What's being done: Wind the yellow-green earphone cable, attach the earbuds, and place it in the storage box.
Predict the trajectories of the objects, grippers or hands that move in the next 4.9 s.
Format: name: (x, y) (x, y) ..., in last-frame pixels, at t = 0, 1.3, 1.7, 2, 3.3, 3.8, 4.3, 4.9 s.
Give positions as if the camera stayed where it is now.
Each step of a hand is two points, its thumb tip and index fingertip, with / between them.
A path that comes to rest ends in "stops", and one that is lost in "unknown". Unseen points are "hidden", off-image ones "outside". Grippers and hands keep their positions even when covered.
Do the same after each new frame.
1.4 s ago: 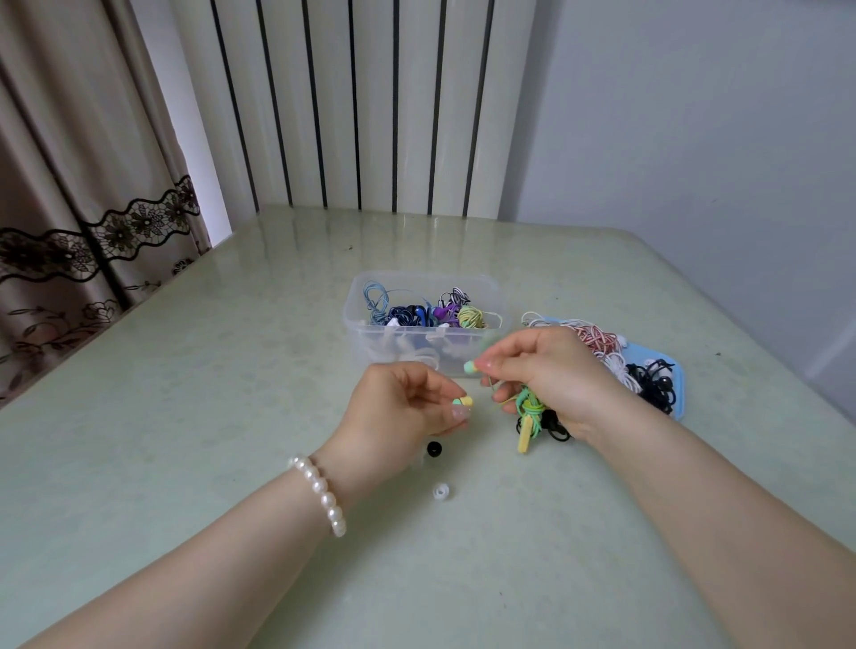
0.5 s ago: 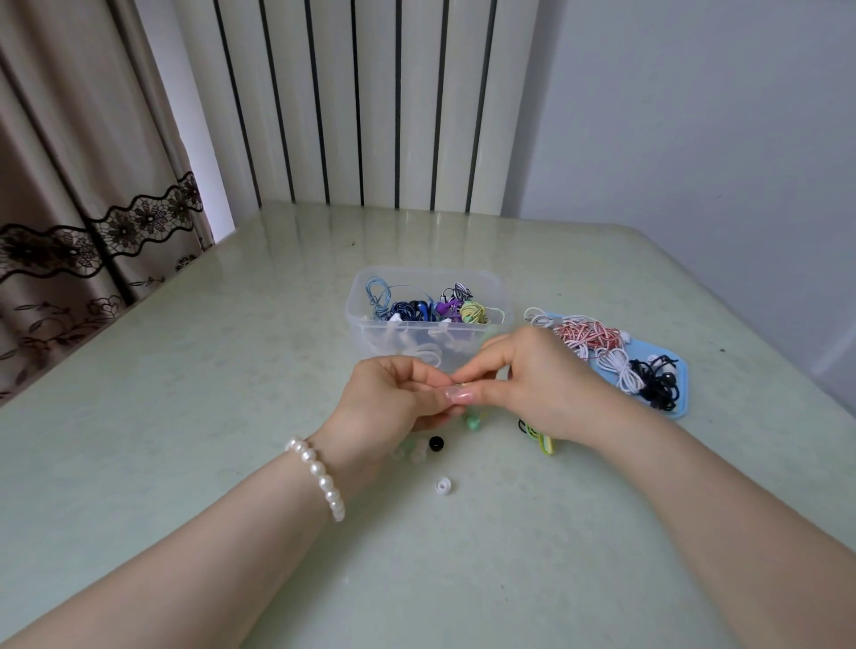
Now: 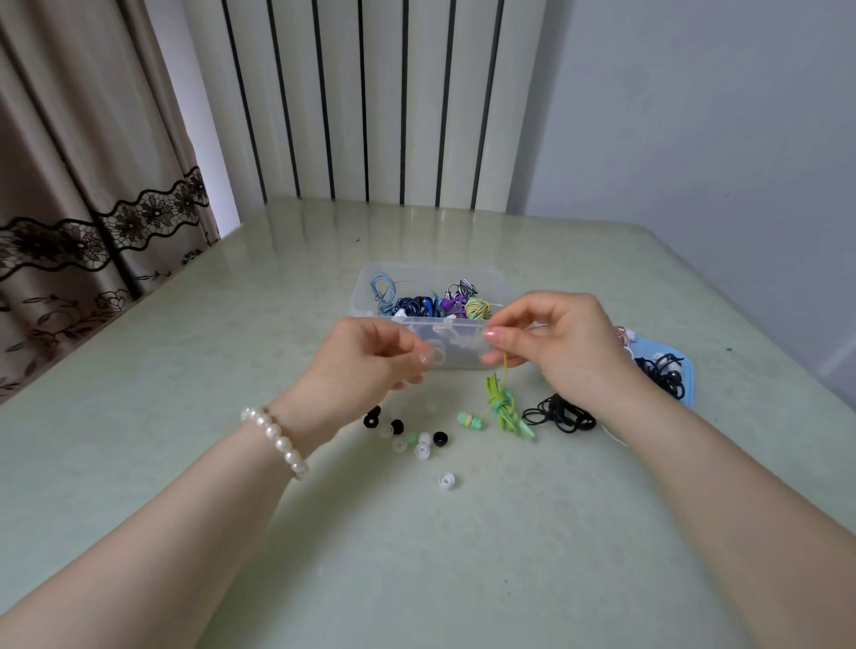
yellow-green earphones: (503, 404) (497, 418) (487, 417) (488, 417) (491, 422) (490, 421) (487, 418) (484, 411)
green ear tip: (411, 439) (457, 379) (458, 373) (461, 373) (464, 376) (467, 373) (465, 359) (464, 352)
left hand: (429, 360)/(432, 362) (458, 399)/(450, 375) (462, 388)/(466, 359) (462, 390)/(457, 346) (465, 395)/(462, 369) (461, 391)/(465, 367) (459, 386)/(468, 356) (461, 383)/(467, 350)
right hand: (486, 337)/(489, 331) (475, 364)/(470, 348) (472, 367)/(469, 352) (471, 366)/(469, 352) (469, 373)/(468, 359) (474, 371)/(474, 357) (467, 355)/(470, 344) (469, 347)/(467, 343)

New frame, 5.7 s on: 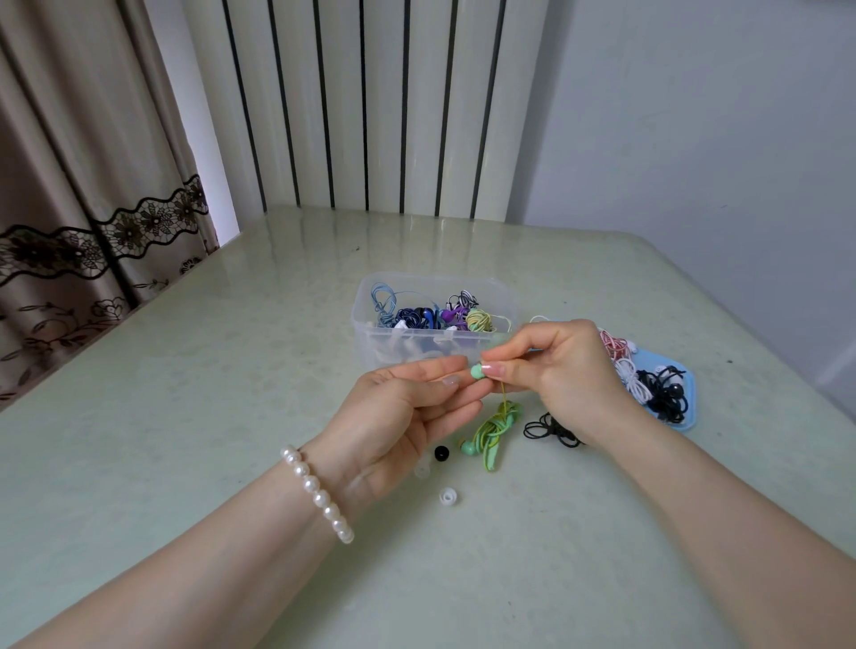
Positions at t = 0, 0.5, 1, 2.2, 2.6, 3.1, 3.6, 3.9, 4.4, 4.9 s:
yellow-green earphones: (494, 428) (484, 423) (486, 422) (502, 426) (500, 428) (502, 422) (541, 292) (468, 273) (438, 320) (431, 322)
green ear tip: (476, 372) (467, 362) (471, 361) (480, 346) (476, 350) (473, 349) (525, 203) (460, 203) (420, 307) (411, 306)
left hand: (462, 389)/(479, 365) (460, 374)/(465, 356) (467, 373)/(479, 361) (475, 355)/(488, 338) (477, 360)/(483, 345) (475, 364)/(478, 340) (425, 348)/(433, 338) (436, 372)/(439, 368) (424, 375)/(430, 372) (430, 381)/(435, 377)
right hand: (481, 372)/(484, 358) (474, 357)/(476, 348) (483, 359)/(477, 349) (487, 344)/(488, 338) (480, 347)/(481, 343) (485, 349)/(483, 342) (537, 210)/(542, 200) (474, 210)/(475, 203) (438, 307)/(447, 307) (536, 341)/(531, 330)

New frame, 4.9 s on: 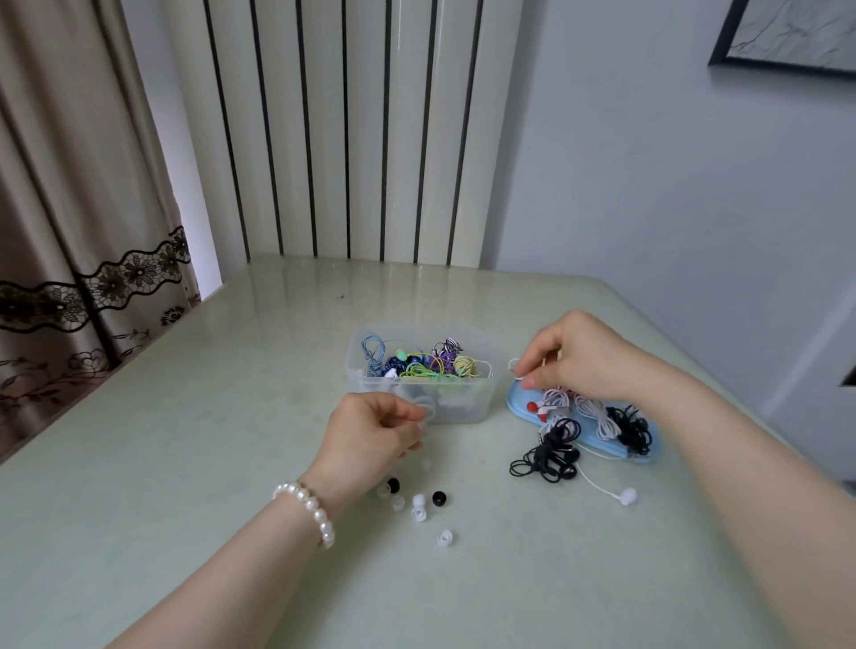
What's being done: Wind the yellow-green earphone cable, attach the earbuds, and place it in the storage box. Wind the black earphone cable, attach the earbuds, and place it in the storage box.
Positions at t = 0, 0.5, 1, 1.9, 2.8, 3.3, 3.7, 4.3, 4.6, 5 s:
black earphones: (548, 455) (547, 452) (488, 387) (527, 495) (527, 485) (524, 479) (524, 484) stops
black ear tip: (439, 498) (439, 498) (439, 498) (439, 498) (439, 498) (439, 498) (443, 497) (463, 432) stops
left hand: (422, 425)/(427, 421) (430, 427)/(436, 422) (468, 422)/(490, 407) (480, 462)/(486, 435) (480, 433)/(466, 396) (429, 427)/(428, 432) (449, 498)/(455, 487) (453, 441)/(465, 430) (460, 443)/(469, 434) (461, 444)/(478, 439)
right hand: (516, 385)/(512, 375) (545, 457)/(539, 432) (488, 389)/(487, 406) (534, 489)/(496, 455) (481, 430)/(469, 400) (492, 411)/(501, 396) (483, 419)/(477, 408) (491, 425)/(477, 414) (487, 433)/(473, 428) (483, 437)/(469, 425)

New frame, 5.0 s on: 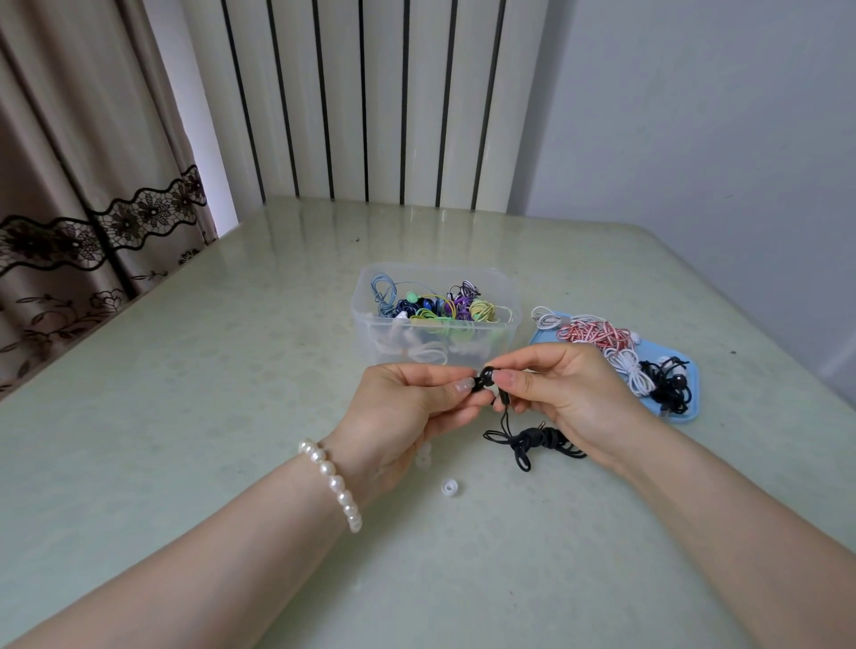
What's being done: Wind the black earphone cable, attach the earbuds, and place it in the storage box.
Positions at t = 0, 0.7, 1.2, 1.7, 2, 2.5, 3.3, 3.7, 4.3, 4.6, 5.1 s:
black earphones: (535, 439) (533, 438) (533, 438) (524, 438) (532, 437) (526, 436) (539, 448) (534, 443) (530, 453) (526, 445) (507, 430)
black ear tip: (477, 383) (481, 381) (484, 384) (480, 370) (483, 371) (485, 364) (499, 357) (503, 352) (497, 360) (489, 348) hidden
left hand: (472, 392)/(489, 386) (467, 388)/(478, 377) (472, 392)/(482, 382) (471, 384)/(483, 368) (469, 380)/(478, 364) (478, 376)/(490, 358) (497, 376)/(507, 370) (496, 368)/(510, 359) (500, 373)/(502, 364) (481, 363)/(492, 357) (400, 389)/(406, 382)
right hand: (496, 384)/(482, 371) (496, 380)/(484, 372) (491, 382)/(487, 377) (482, 368)/(484, 357) (487, 368)/(486, 361) (486, 365)/(482, 346) (510, 361)/(501, 366) (512, 354)/(496, 358) (506, 368)/(493, 372) (499, 355)/(484, 355) (529, 413)/(524, 420)

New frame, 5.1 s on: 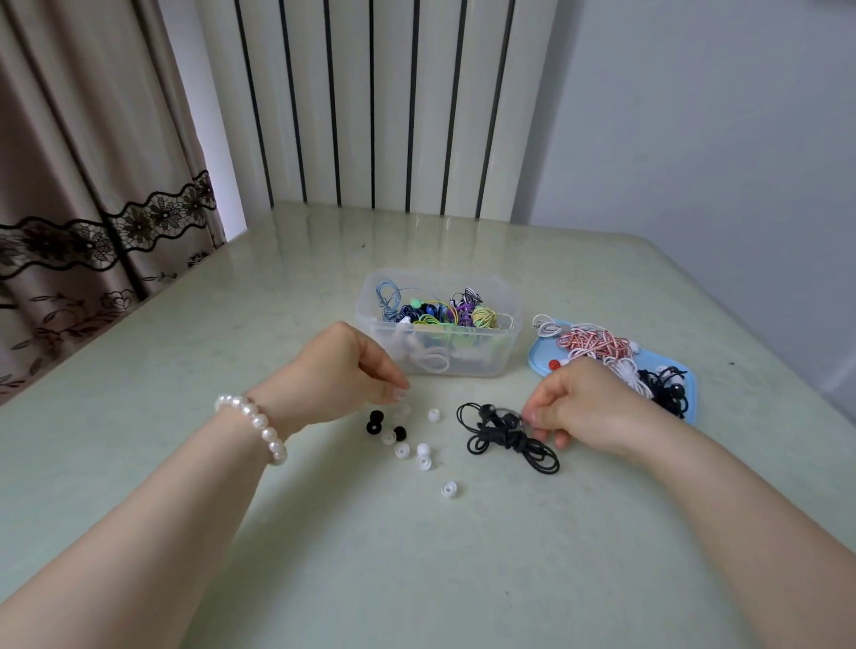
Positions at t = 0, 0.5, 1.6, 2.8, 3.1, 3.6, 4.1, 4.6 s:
black earphones: (507, 435) (507, 434) (526, 446) (517, 490) (516, 484) (511, 495) (527, 456) (498, 448)
left hand: (403, 392)/(409, 385) (404, 407)/(414, 400) (410, 399)/(417, 401) (420, 399)/(417, 405) (422, 401)/(419, 407) (422, 400)/(420, 406) (389, 412)/(409, 410) (403, 424)/(413, 419)
right hand: (529, 419)/(524, 425) (475, 394)/(483, 401) (526, 423)/(507, 414) (524, 488)/(490, 472) (510, 453)/(498, 456) (498, 509)/(488, 483) (523, 396)/(540, 360) (500, 377)/(491, 352)

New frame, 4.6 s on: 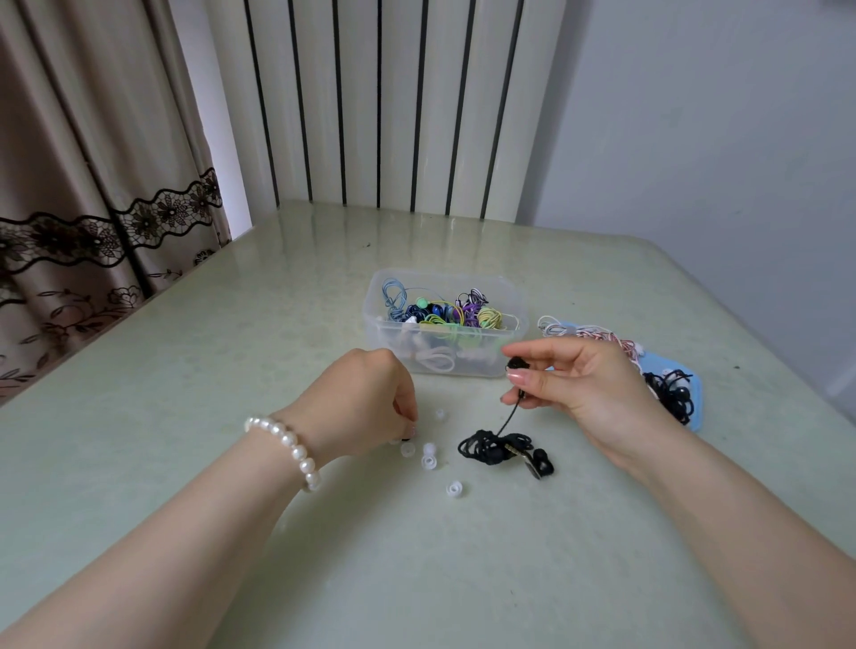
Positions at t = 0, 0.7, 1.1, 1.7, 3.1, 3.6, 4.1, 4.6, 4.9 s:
black earphones: (503, 448) (552, 389) (546, 429) (527, 426) (523, 427) (508, 425) (506, 425) (511, 425) (519, 425)
black ear tip: (405, 438) (414, 400) (484, 383) (483, 382) (487, 384) (483, 382) (483, 375) (488, 370) (487, 363)
left hand: (409, 423)/(418, 418) (402, 398)/(427, 393) (482, 389)/(492, 382) (480, 397)/(487, 382) (478, 403)/(488, 385) (477, 403)/(485, 384) (477, 393)/(484, 376) (478, 390)/(489, 369) (477, 374)/(479, 358)
right hand: (506, 378)/(497, 353) (574, 317)/(558, 300) (510, 359)/(508, 348) (496, 378)/(493, 356) (498, 379)/(490, 367) (497, 380)/(487, 373) (501, 376)/(491, 367) (488, 380)/(491, 359) (496, 368)/(495, 348)

